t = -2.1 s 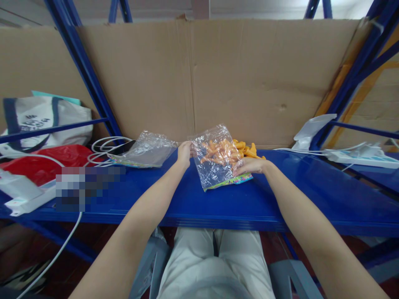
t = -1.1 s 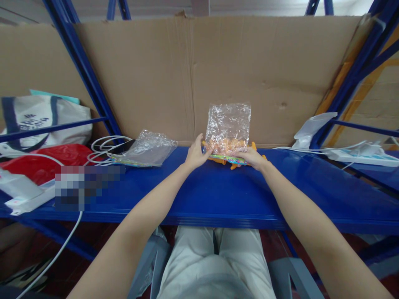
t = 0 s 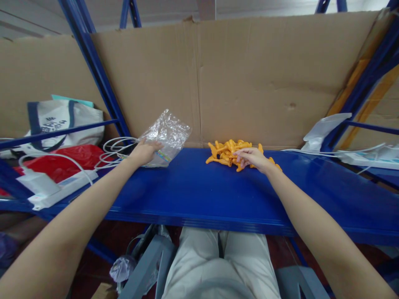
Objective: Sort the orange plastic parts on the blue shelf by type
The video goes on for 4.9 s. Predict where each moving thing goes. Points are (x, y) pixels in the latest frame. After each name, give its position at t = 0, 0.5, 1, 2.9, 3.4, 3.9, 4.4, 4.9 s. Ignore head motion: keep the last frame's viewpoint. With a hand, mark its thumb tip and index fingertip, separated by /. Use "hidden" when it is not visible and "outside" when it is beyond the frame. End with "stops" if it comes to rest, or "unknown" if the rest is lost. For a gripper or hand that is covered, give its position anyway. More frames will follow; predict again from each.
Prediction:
clear plastic bag with colorful header: (165, 137) (158, 147) (158, 144) (157, 148) stops
left hand: (155, 153)/(164, 147) (168, 162)/(163, 163) (170, 162)/(164, 158) (158, 161)/(160, 154) (168, 165)/(173, 157) (178, 160)/(176, 154) (220, 161)/(221, 156) (218, 165)/(221, 163)
right hand: (232, 153)/(233, 155) (229, 155)/(235, 161) (231, 158)/(233, 160) (235, 159)/(232, 159) (234, 160)/(233, 159) (234, 160)/(233, 159) (234, 160)/(235, 161) (236, 159)/(236, 163)

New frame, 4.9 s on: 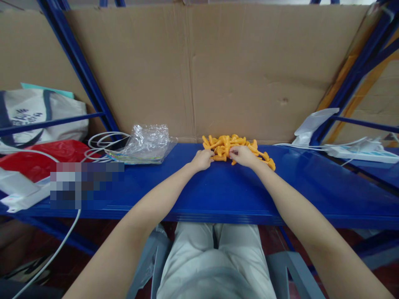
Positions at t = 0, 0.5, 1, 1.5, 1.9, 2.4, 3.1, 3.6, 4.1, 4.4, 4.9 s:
orange plastic threaded sleeve: hidden hidden hidden (219, 149) (215, 146) (214, 144) stops
left hand: (212, 159)/(215, 158) (213, 154)/(215, 155) (214, 154)/(220, 152) (225, 153)/(224, 145) (215, 150)/(216, 146) (206, 147)/(211, 143) (209, 148)/(212, 146) (207, 146)/(211, 143) (204, 145)/(211, 140) stops
right hand: (230, 153)/(231, 158) (227, 147)/(227, 152) (219, 159)/(218, 155) (222, 147)/(224, 147) (223, 144)/(227, 144) (224, 141)/(229, 143) (226, 142)/(226, 140) (226, 136)/(225, 141) (225, 144)/(228, 144) (223, 149)/(225, 141) (226, 148)/(225, 139)

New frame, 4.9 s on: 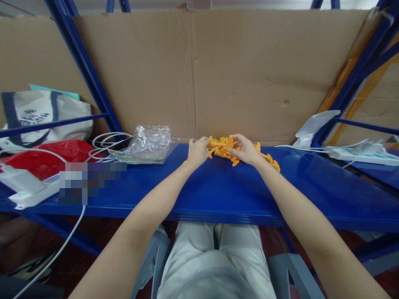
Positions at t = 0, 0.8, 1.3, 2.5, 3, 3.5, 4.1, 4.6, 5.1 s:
orange T-handled plastic screw: (230, 143) (228, 137) (225, 137) (215, 144) (211, 144) (209, 143) (211, 145) (213, 148) (213, 148)
orange plastic threaded sleeve: (214, 144) (215, 146) (224, 149) (228, 148) (226, 145) (226, 143) (228, 143) stops
left hand: (205, 147)/(212, 142) (214, 150)/(214, 146) (227, 155)/(227, 158) (209, 148)/(215, 134) (207, 147)/(209, 133) (206, 148)/(208, 137) (210, 150)/(210, 141) (213, 152)/(214, 144) unknown
right hand: (226, 149)/(226, 140) (226, 146)/(226, 138) (222, 146)/(221, 146) (223, 146)/(226, 149) (225, 139)/(231, 148) (225, 147)/(227, 142) (233, 147)/(226, 140) (236, 146)/(226, 139) (237, 146)/(228, 140)

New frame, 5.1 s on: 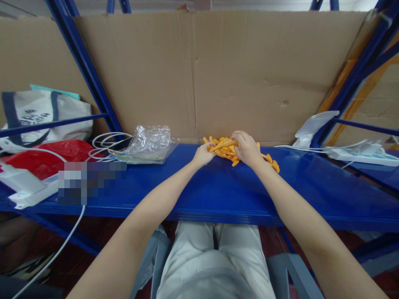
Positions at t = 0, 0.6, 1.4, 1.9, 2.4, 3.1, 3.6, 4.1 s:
orange plastic threaded sleeve: (229, 143) (229, 147) (236, 139) (267, 129) (287, 140) (272, 150) (265, 147) (258, 145)
right hand: (236, 146)/(227, 140) (228, 150)/(221, 142) (239, 145)/(230, 137) (264, 132)/(267, 130) (279, 144)/(279, 139) (264, 151)/(265, 151) unknown

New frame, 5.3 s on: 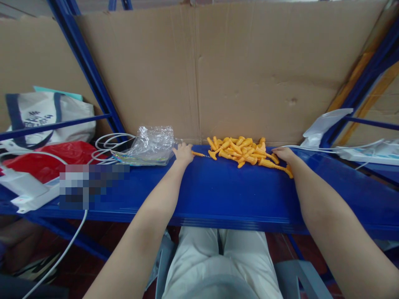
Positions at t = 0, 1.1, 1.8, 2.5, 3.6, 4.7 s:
orange T-handled plastic screw: (195, 154) (191, 147) (183, 145) stops
left hand: (193, 154)/(193, 147) (194, 151)/(192, 150) (187, 150)/(184, 148) (185, 152)/(183, 150) (188, 151)/(185, 150) (188, 151)/(186, 151)
right hand: (272, 151)/(268, 151) (281, 151)/(277, 153) (280, 152)/(275, 153) (279, 152)/(275, 152) (278, 152)/(275, 152) (262, 163)/(269, 164)

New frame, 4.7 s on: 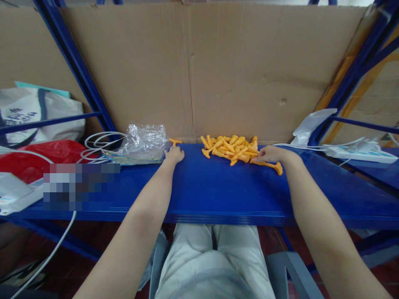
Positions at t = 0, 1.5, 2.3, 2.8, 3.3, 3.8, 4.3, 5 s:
orange T-handled plastic screw: (277, 168) (241, 141) (217, 135) (215, 134) (214, 132) (213, 132) (212, 135) (207, 137)
orange plastic threaded sleeve: (257, 161) (251, 130) (237, 138) (234, 137) (235, 135) (234, 135) (233, 139) (251, 132)
left hand: (182, 150)/(181, 150) (230, 147)/(230, 138) (215, 140)/(216, 134) (213, 139)/(215, 132) (213, 138)/(215, 130) (212, 138)/(215, 132) (211, 140)/(213, 134) (208, 140)/(207, 135)
right hand: (254, 161)/(260, 162) (242, 136)/(250, 129) (233, 140)/(235, 135) (238, 135)/(238, 137) (237, 137)/(237, 133) (237, 141)/(234, 132) (235, 144)/(233, 136) (249, 138)/(252, 131)

